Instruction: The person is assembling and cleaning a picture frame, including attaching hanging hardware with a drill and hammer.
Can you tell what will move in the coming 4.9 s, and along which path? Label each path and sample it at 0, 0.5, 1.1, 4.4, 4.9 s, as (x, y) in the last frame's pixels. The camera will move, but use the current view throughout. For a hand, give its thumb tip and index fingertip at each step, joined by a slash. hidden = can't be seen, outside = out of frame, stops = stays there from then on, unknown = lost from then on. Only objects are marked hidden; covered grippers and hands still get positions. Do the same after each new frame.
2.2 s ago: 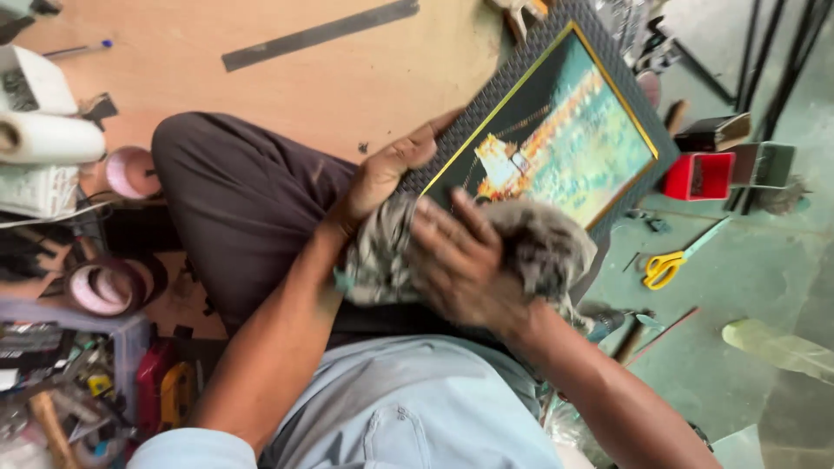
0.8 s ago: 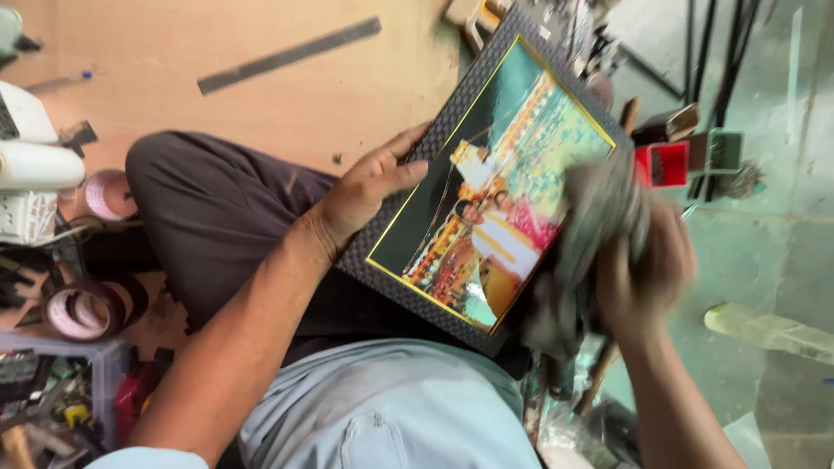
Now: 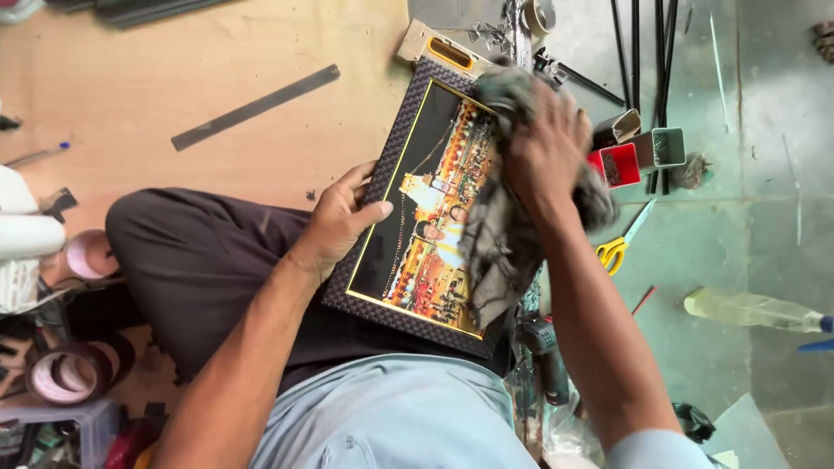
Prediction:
picture frame with dark patterned border: (440, 208) (431, 167) outside hidden hidden
grey cleaning rag: (515, 202) (570, 226) hidden hidden hidden
left hand: (391, 204)/(392, 162) (355, 190)/(361, 154) (384, 59)/(410, 67) unknown
right hand: (506, 118)/(523, 80) (571, 198)/(579, 180) outside unknown

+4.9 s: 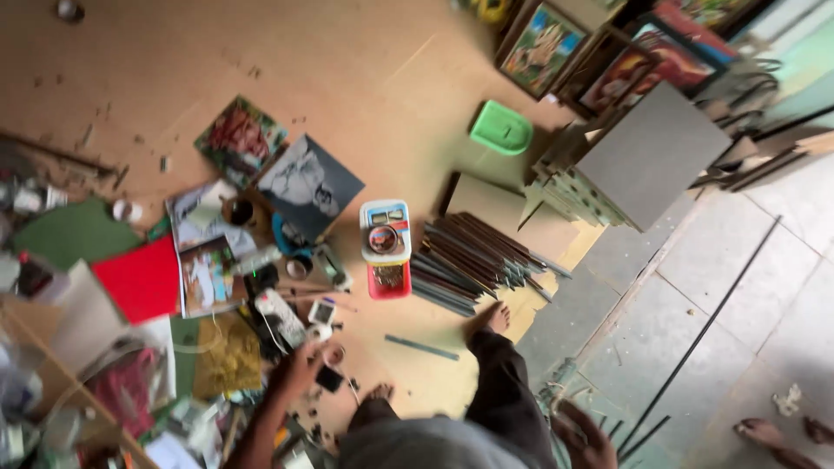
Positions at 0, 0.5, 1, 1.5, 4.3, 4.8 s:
left hand: (325, 354)/(318, 341) (334, 408)/(336, 399) (480, 146)/(473, 135) (460, 105)/(458, 100) unknown
right hand: (568, 415)/(569, 396) (566, 283)/(557, 230) (534, 130)/(503, 106) (510, 82)/(477, 59) unknown

